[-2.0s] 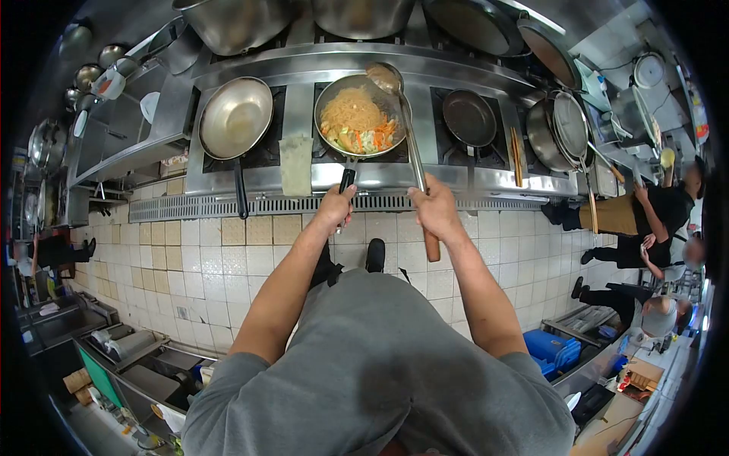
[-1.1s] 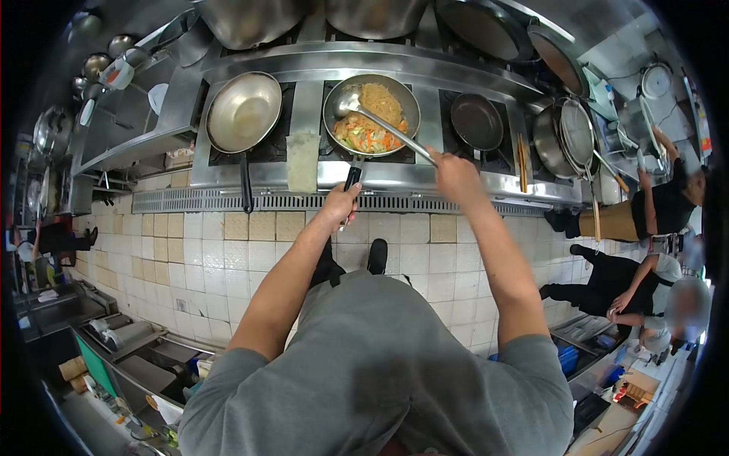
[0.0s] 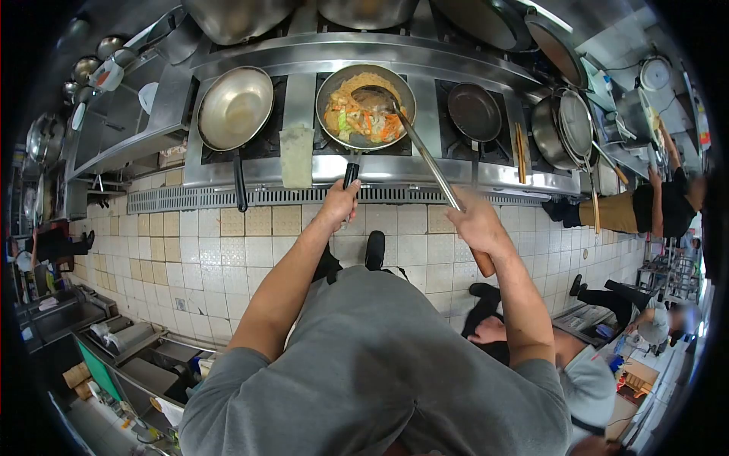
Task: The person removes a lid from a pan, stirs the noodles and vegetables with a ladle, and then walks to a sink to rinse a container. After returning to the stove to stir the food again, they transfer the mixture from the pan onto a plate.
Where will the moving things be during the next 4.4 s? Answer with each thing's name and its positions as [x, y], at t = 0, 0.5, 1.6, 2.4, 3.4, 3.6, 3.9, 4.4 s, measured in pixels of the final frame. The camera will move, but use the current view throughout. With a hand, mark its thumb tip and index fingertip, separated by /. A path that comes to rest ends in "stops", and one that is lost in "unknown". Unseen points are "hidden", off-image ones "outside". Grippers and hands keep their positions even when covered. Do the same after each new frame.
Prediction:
long steel ladle with wooden handle: [431, 163] [406, 168] [416, 159] [403, 143] [398, 149] [405, 146] [409, 148] [399, 147]
left hand: [359, 178]/[356, 189] [361, 179]/[358, 189] [362, 175]/[363, 187] [361, 171]/[360, 186] [355, 167]/[355, 182] stops
right hand: [450, 211]/[445, 192] [428, 214]/[426, 196] [420, 212]/[421, 195] [399, 193]/[399, 195] [402, 201]/[399, 200] [416, 196]/[406, 199] [408, 192]/[409, 191] [408, 186]/[412, 181]

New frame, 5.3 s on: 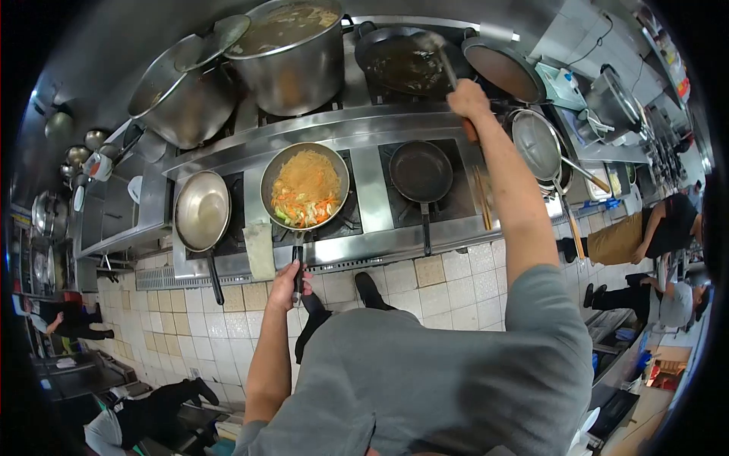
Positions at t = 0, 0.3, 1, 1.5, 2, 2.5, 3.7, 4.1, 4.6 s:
frying pan of noodles with black handle: [304, 188] [299, 191] [279, 202] [279, 203] [282, 202] [284, 201] [283, 201] [279, 208] [363, 234]
long steel ladle with wooden handle: [452, 80] [442, 116] [318, 268] [328, 270] [319, 256] [316, 230] [327, 259] [297, 278] [375, 319]
left hand: [295, 258]/[305, 263] [296, 259]/[306, 262] [279, 264]/[286, 270] [278, 264]/[287, 269] [280, 264]/[288, 270] [281, 262]/[289, 266] [282, 262]/[284, 268] [277, 278]/[274, 279] [323, 310]/[321, 305]
right hand: [451, 90]/[458, 92] [439, 125]/[438, 131] [325, 291]/[324, 287] [332, 292]/[335, 278] [316, 271]/[317, 263] [326, 262]/[330, 239] [329, 280]/[329, 261] [311, 288]/[303, 285] [366, 352]/[380, 331]

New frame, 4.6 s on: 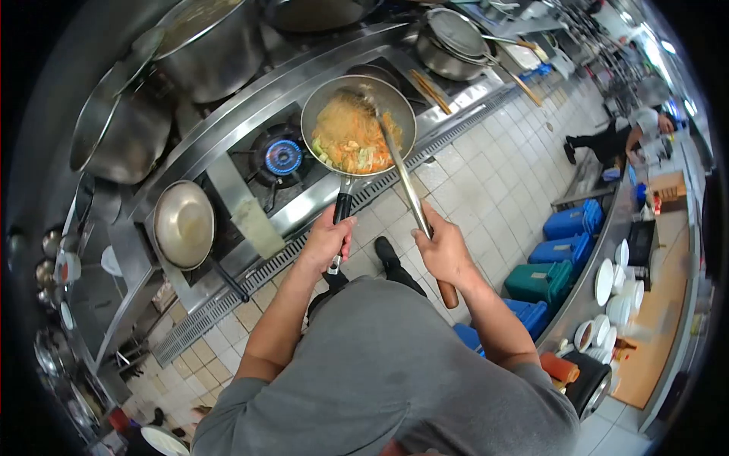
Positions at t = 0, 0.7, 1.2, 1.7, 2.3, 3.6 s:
frying pan of noodles with black handle: [358, 128] [575, 141] [574, 203] [596, 201] [624, 224] [631, 232]
long steel ladle with wooden handle: [410, 189] [581, 209] [580, 240] [585, 223] [613, 236] [635, 247]
left hand: [355, 218]/[351, 217] [542, 207]/[538, 204] [545, 223]/[542, 219] [569, 200]/[568, 197] [598, 217]/[597, 215] [615, 217]/[614, 216]
right hand: [420, 226]/[421, 199] [572, 232]/[573, 225] [579, 246]/[575, 244] [578, 239]/[586, 238] [613, 239]/[610, 239] [636, 252]/[633, 246]

